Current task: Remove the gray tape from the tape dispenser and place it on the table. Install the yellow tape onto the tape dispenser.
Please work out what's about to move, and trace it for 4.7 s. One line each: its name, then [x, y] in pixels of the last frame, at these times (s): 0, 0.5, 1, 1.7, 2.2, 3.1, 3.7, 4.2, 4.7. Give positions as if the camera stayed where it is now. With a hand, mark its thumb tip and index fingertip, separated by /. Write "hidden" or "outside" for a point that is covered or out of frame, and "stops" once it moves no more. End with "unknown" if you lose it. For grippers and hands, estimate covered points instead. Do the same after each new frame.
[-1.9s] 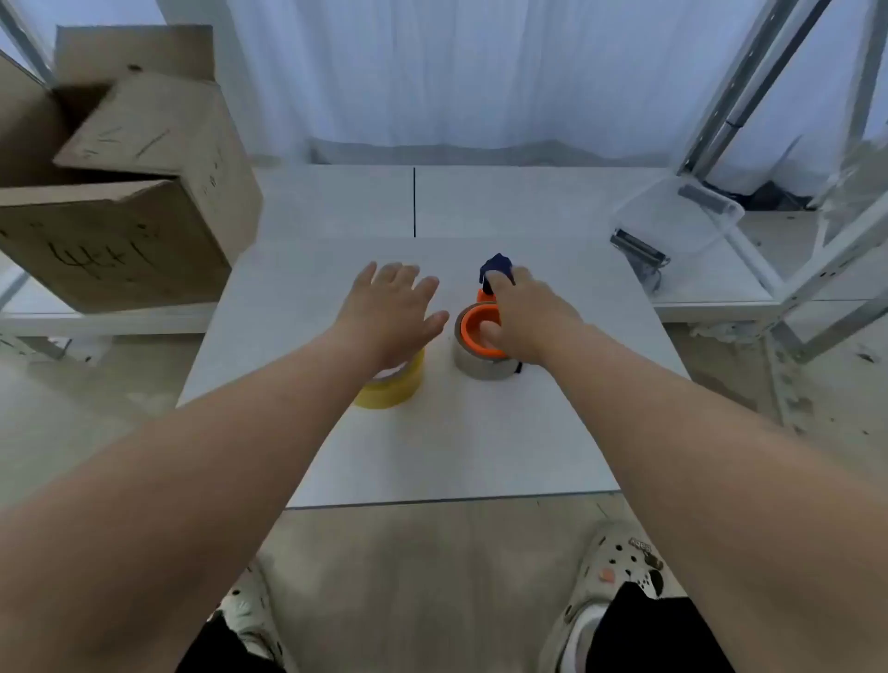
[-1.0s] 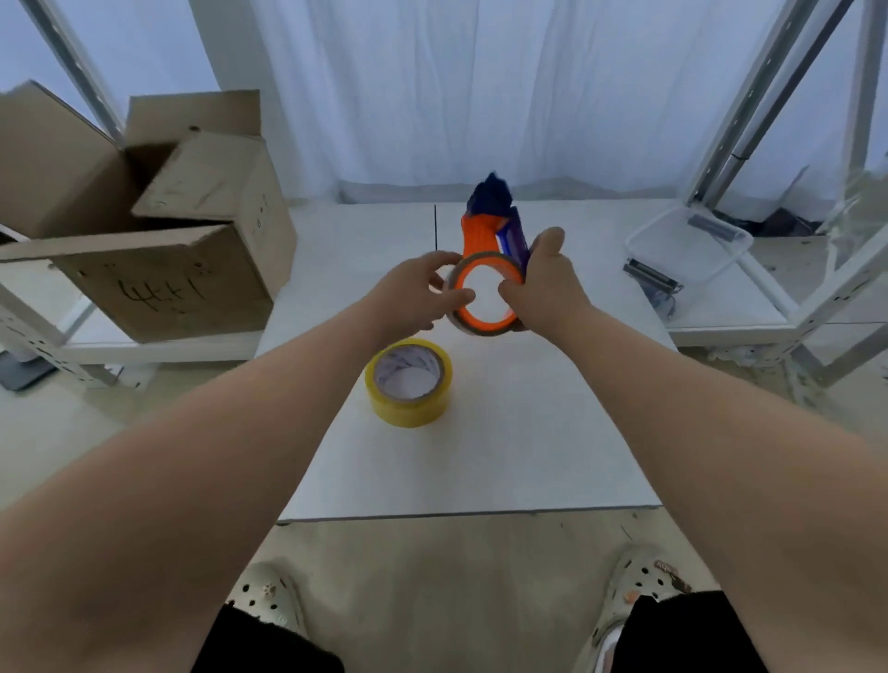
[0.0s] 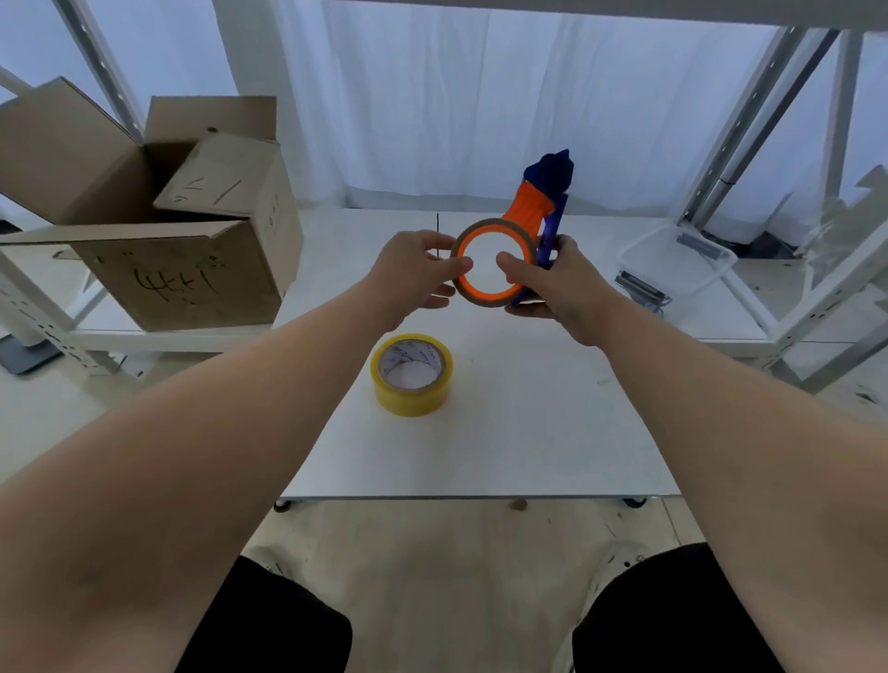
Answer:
orange and blue tape dispenser: [529, 225] [520, 245] [503, 244] [519, 259] [496, 290] [537, 304] [455, 300] [475, 291] [482, 293]
gray tape roll: [494, 262] [471, 269] [462, 270] [443, 242] [390, 293] [483, 318] [478, 321] stops
left hand: [469, 259]/[459, 245] [453, 249]/[453, 211] [491, 306]/[459, 221] [462, 280]/[424, 194] [416, 308]/[376, 254] [493, 312]/[473, 296] [413, 317]/[420, 308] [410, 353]/[376, 342] [389, 363]/[380, 366]
right hand: [496, 255]/[526, 241] [507, 245]/[524, 241] [479, 236]/[505, 234] [513, 247]/[544, 229] [495, 256]/[509, 269] [540, 283]/[542, 290] [450, 323]/[461, 309] [465, 307]/[496, 277] [475, 313]/[503, 272]

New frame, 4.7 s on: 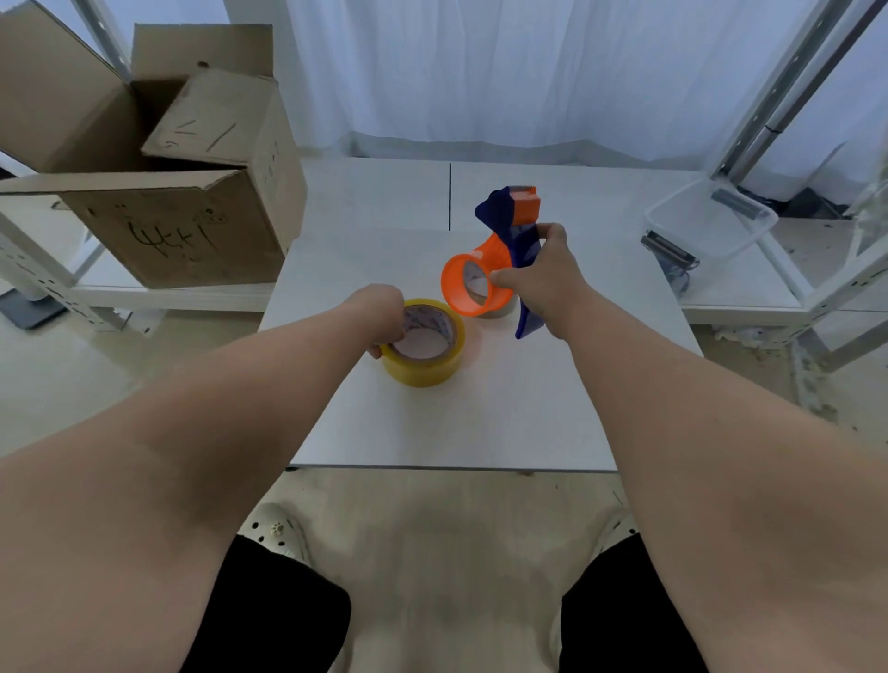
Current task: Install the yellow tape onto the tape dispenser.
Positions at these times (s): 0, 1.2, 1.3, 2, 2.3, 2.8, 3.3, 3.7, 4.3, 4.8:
orange and blue tape dispenser: [498, 255] [511, 191] [507, 194] [487, 223] [500, 213] [511, 201] [503, 198] [516, 170] [534, 165] [477, 187]
yellow tape roll: [422, 341] [451, 233] [449, 237] [414, 258] [427, 250] [441, 222] [442, 233] [448, 197] [462, 193] [453, 248]
left hand: [397, 329]/[388, 332] [412, 202]/[434, 151] [417, 203]/[433, 151] [394, 213]/[389, 190] [406, 208]/[406, 187] [421, 193]/[398, 175] [423, 211]/[395, 184] [427, 159]/[398, 146] [425, 143]/[433, 181] [451, 171]/[454, 201]
right hand: [490, 278]/[522, 232] [498, 224]/[537, 180] [496, 219]/[533, 182] [483, 225]/[512, 198] [494, 209]/[531, 187] [503, 197]/[532, 189] [498, 190]/[520, 191] [498, 176]/[536, 161] [511, 169]/[528, 154] [464, 199]/[496, 139]

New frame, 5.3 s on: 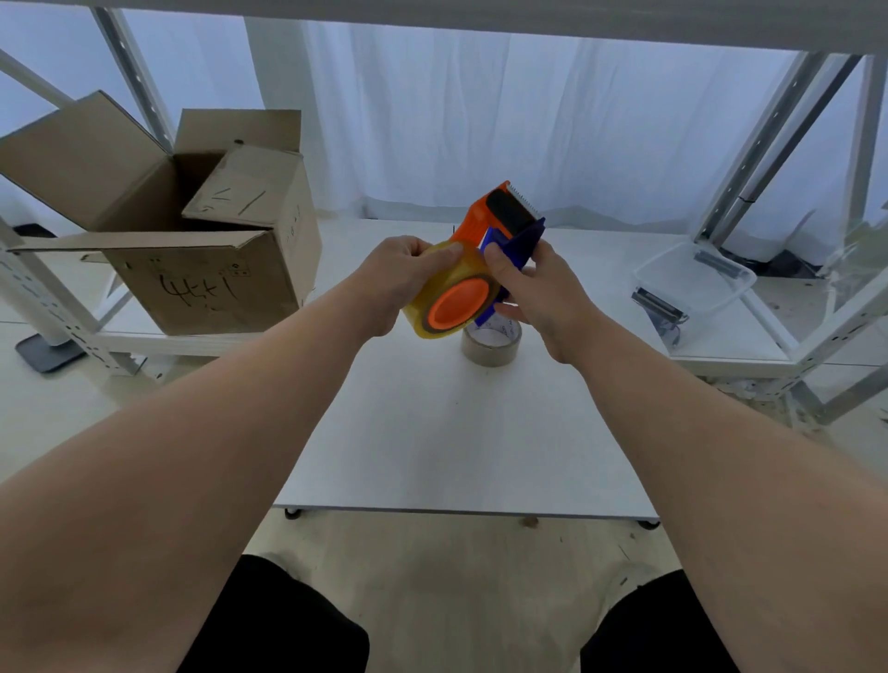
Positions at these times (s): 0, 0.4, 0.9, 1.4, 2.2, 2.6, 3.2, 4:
orange and blue tape dispenser: [486, 247] [484, 255] [504, 258] [497, 258] [513, 257] [501, 249] [529, 254] [509, 239]
yellow tape roll: [451, 291] [450, 298] [461, 281] [464, 298] [477, 286] [467, 287] [484, 267] [465, 260]
left hand: [464, 245]/[447, 258] [461, 249]/[447, 261] [458, 233]/[465, 226] [475, 275]/[474, 244] [459, 268]/[462, 234] [466, 264]/[462, 234] [468, 262]/[475, 221] [468, 229]/[469, 204]
right hand: [484, 246]/[496, 234] [486, 244]/[507, 243] [520, 241]/[523, 254] [504, 233]/[531, 241] [531, 232]/[559, 243] [512, 227]/[542, 232] [556, 229]/[559, 252] [529, 216]/[535, 240]

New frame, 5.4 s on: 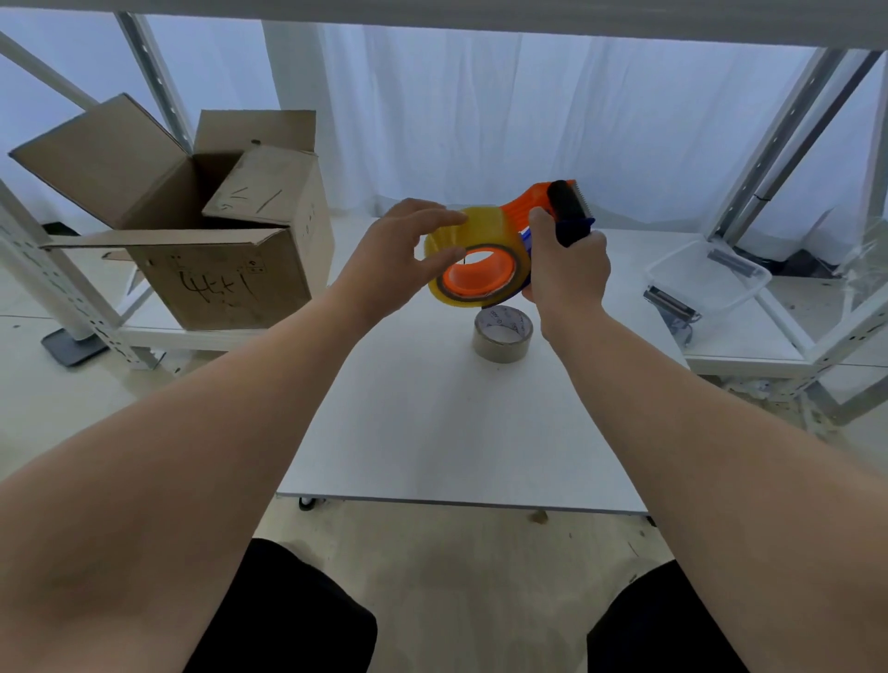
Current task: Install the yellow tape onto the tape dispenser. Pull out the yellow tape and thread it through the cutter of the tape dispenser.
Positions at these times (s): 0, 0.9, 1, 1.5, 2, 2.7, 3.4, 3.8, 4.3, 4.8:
orange and blue tape dispenser: [520, 232] [524, 233] [515, 232] [506, 224] [525, 233] [516, 235] [492, 262] [494, 264] [496, 269] [497, 281]
yellow tape roll: [477, 257] [481, 258] [476, 262] [466, 256] [481, 258] [476, 268] [455, 269] [460, 268] [460, 271] [466, 283]
left hand: [463, 248]/[462, 215] [460, 258]/[456, 221] [463, 256]/[459, 219] [468, 239]/[466, 210] [456, 263]/[450, 227] [466, 266]/[465, 227] [473, 282]/[447, 230] [481, 285]/[457, 229] [483, 284]/[459, 228] [481, 298]/[462, 241]
right hand: [538, 209]/[564, 228] [543, 209]/[569, 231] [534, 206]/[567, 222] [519, 198]/[546, 215] [545, 208]/[568, 230] [530, 207]/[565, 216] [472, 257]/[483, 280] [482, 265]/[487, 283] [483, 271]/[493, 288] [513, 285]/[496, 282]

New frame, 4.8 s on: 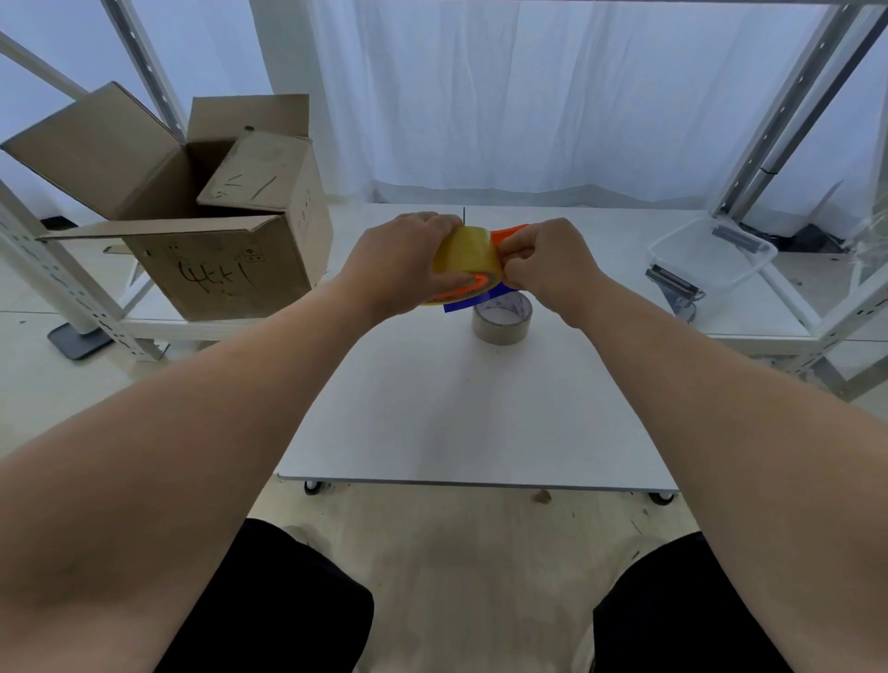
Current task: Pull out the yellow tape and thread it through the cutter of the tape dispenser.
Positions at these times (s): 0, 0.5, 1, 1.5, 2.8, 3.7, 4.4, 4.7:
orange and blue tape dispenser: [493, 260] [488, 256] [487, 254] [486, 254] [474, 287] [466, 291] [471, 315] [475, 324]
yellow tape roll: [461, 262] [454, 254] [456, 252] [456, 250] [439, 275] [439, 259] [442, 275] [444, 283]
left hand: [477, 277]/[456, 220] [472, 268]/[452, 209] [474, 266]/[452, 204] [475, 271]/[459, 207] [454, 259]/[456, 217] [435, 175]/[435, 191] [423, 186]/[423, 186] [432, 199]/[431, 195]
right hand: [509, 263]/[492, 261] [481, 259]/[473, 250] [483, 245]/[487, 259] [482, 243]/[482, 260] [463, 272]/[457, 221] [443, 258]/[457, 204] [436, 281]/[441, 219] [440, 287]/[467, 246]

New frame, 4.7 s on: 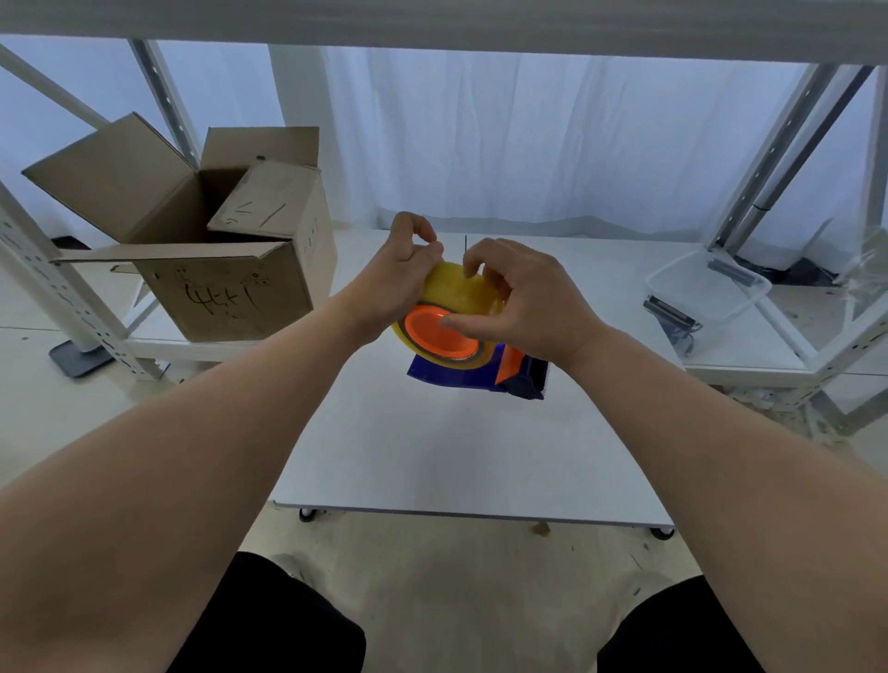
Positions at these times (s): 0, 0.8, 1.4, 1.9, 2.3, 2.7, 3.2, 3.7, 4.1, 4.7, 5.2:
orange and blue tape dispenser: [476, 355] [460, 366] [457, 371] [453, 370] [449, 371] [447, 369] [449, 363] [451, 357] [453, 356] [453, 336] [441, 334]
yellow tape roll: [447, 315] [429, 326] [427, 329] [426, 331] [423, 331] [423, 331] [419, 326] [420, 322] [421, 322] [437, 307] [433, 308]
left hand: [437, 234]/[436, 230] [430, 248]/[424, 250] [433, 251]/[426, 256] [432, 254]/[425, 259] [429, 256]/[421, 260] [426, 257]/[418, 259] [419, 252]/[412, 254] [417, 248]/[411, 253] [413, 252]/[407, 254] [432, 268]/[422, 257] [441, 279]/[424, 256]
right hand: [443, 320]/[470, 280] [446, 345]/[447, 286] [442, 346]/[451, 299] [442, 352]/[460, 308] [439, 349]/[444, 309] [437, 346]/[430, 288] [435, 335]/[437, 293] [437, 332]/[447, 300] [440, 325]/[430, 284] [455, 285]/[465, 270] [464, 289]/[462, 292]

